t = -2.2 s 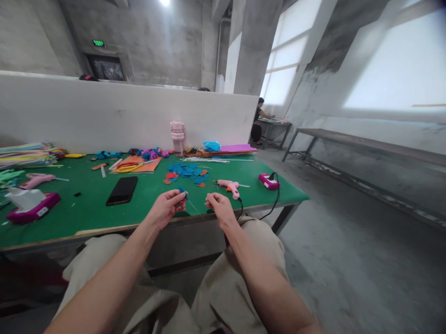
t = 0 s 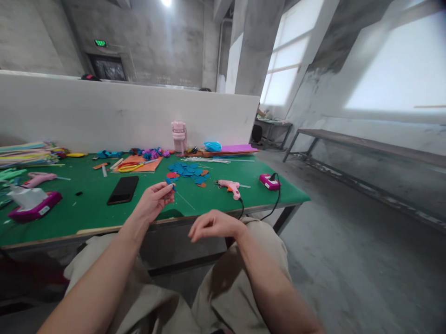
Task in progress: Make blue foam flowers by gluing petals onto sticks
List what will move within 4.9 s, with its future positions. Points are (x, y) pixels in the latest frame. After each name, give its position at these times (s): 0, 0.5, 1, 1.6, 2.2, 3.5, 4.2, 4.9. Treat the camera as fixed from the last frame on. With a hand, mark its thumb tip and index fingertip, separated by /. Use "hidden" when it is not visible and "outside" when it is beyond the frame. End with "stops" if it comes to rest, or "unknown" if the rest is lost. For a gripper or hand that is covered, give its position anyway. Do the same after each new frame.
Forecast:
thin stick with blue foam bud: (172, 186) (174, 188) (174, 188) (184, 196) (189, 195) (182, 193) (197, 202) (197, 204)
left hand: (173, 188)/(172, 190) (175, 190)/(174, 191) (175, 190)/(175, 191) (185, 197)/(185, 198) (192, 197)/(190, 202) (197, 199)/(195, 200) (208, 212)/(207, 216) (213, 215)/(211, 217)
right hand: (197, 237)/(193, 240) (182, 256)/(185, 251) (185, 248)/(184, 251) (193, 207)/(189, 208) (192, 205)/(192, 208) (234, 181)/(212, 177) (250, 180)/(227, 172) (242, 181)/(221, 172)

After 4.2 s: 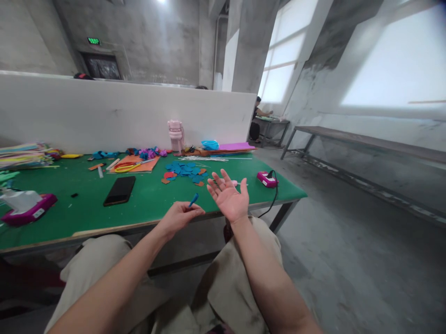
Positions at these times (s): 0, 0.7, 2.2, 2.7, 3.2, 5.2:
thin stick with blue foam bud: (193, 201) (194, 203) (180, 190) (184, 194) (177, 191) (186, 217)
left hand: (204, 211)/(204, 215) (210, 214)/(208, 216) (189, 201)/(189, 194) (196, 201)/(195, 200) (192, 198)/(191, 199) (181, 223)/(183, 225)
right hand: (245, 177)/(223, 171) (238, 179)/(216, 171) (223, 182)/(210, 177) (225, 182)/(203, 175) (219, 183)/(198, 177) (228, 181)/(220, 184)

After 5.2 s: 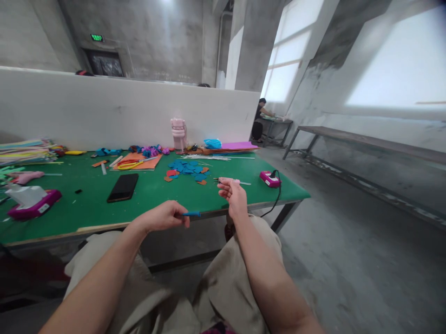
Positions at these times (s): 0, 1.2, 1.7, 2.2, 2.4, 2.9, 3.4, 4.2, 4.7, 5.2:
thin stick with blue foam bud: (190, 214) (202, 189) (199, 190) (199, 193) (198, 194) (200, 195) (201, 195) (203, 199) (204, 199) (197, 196)
left hand: (184, 221)/(186, 223) (201, 202)/(203, 203) (200, 201)/(200, 210) (201, 203)/(199, 206) (203, 204)/(199, 207) (203, 205)/(199, 209) (203, 202)/(201, 204) (204, 206)/(203, 207) (204, 206)/(203, 207) (201, 202)/(201, 203)
right hand: (231, 179)/(223, 182) (199, 194)/(197, 193) (197, 197)/(194, 195) (196, 198)/(199, 200) (195, 199)/(199, 201) (203, 191)/(199, 192) (207, 188)/(203, 187) (206, 192)/(208, 194) (207, 191)/(209, 194) (205, 193)/(202, 188)

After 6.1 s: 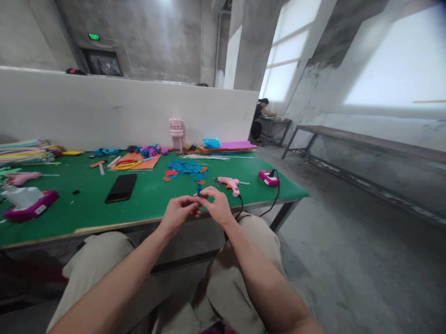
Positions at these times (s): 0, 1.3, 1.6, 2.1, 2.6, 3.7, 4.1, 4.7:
thin stick with blue foam bud: (199, 193) (172, 158) (163, 156) (165, 163) (170, 167) (185, 180) (185, 176) (183, 176)
left hand: (201, 203)/(201, 204) (176, 164)/(178, 167) (177, 163)/(177, 164) (177, 167)/(178, 170) (180, 172)/(182, 173) (192, 191)/(192, 191) (193, 187)/(191, 190) (190, 188)/(186, 189)
right hand: (197, 198)/(197, 199) (200, 193)/(195, 199) (205, 172)/(203, 178) (199, 170)/(200, 171) (198, 170)/(201, 170) (194, 193)/(194, 195) (211, 178)/(213, 181) (232, 186)/(233, 186)

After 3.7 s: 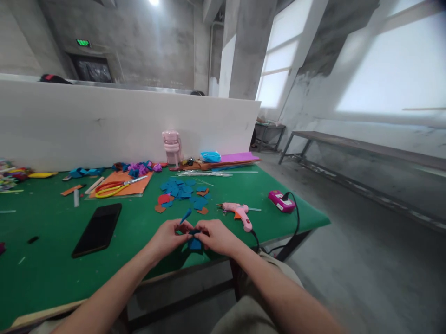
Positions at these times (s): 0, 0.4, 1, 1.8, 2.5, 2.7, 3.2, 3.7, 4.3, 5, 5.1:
thin stick with blue foam bud: (185, 218) (184, 212) (181, 209) (181, 211) (185, 213) stops
blue foam petal: (195, 242) (196, 234) (192, 231) stops
pink hot glue gun: (238, 212) (238, 212) (236, 209) (218, 215) (215, 222) (212, 224) (208, 226) stops
left hand: (194, 235)/(194, 233) (195, 228)/(193, 231) (190, 227)/(186, 228) (188, 230)/(186, 231) (181, 232)/(185, 232) stops
right hand: (197, 236)/(197, 238) (218, 214)/(220, 217) (242, 217)/(244, 216) (219, 221)/(215, 219) (218, 230)/(217, 235) (215, 232)/(215, 238) (212, 234)/(211, 238) (212, 235)/(210, 236) stops

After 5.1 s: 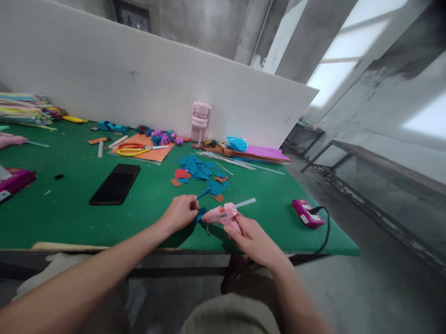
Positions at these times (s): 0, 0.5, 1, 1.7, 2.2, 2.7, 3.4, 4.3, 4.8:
thin stick with blue foam bud: (202, 194) (203, 195) (202, 194) (202, 195) (203, 194) (203, 195) (201, 194) (185, 207) (195, 217)
blue foam petal: (201, 214) (202, 215) (202, 216) (202, 216) (203, 216) (203, 216) (203, 214) (211, 233) (203, 257)
pink hot glue gun: (224, 214) (225, 214) (227, 214) (229, 214) (231, 212) (232, 213) (236, 212) (260, 212) (267, 227)
left hand: (194, 211)/(196, 212) (195, 211)/(197, 212) (195, 211)/(197, 213) (193, 212)/(197, 213) (193, 211)/(197, 212) (193, 211)/(197, 212) (196, 212)/(198, 211) (205, 235)/(195, 226) (202, 256)/(195, 245)
right hand: (227, 226)/(224, 224) (229, 225)/(226, 223) (230, 225)/(228, 225) (233, 224)/(231, 226) (234, 223)/(234, 227) (236, 223)/(235, 227) (239, 220)/(239, 226) (259, 208)/(260, 220) (218, 248)/(207, 251)

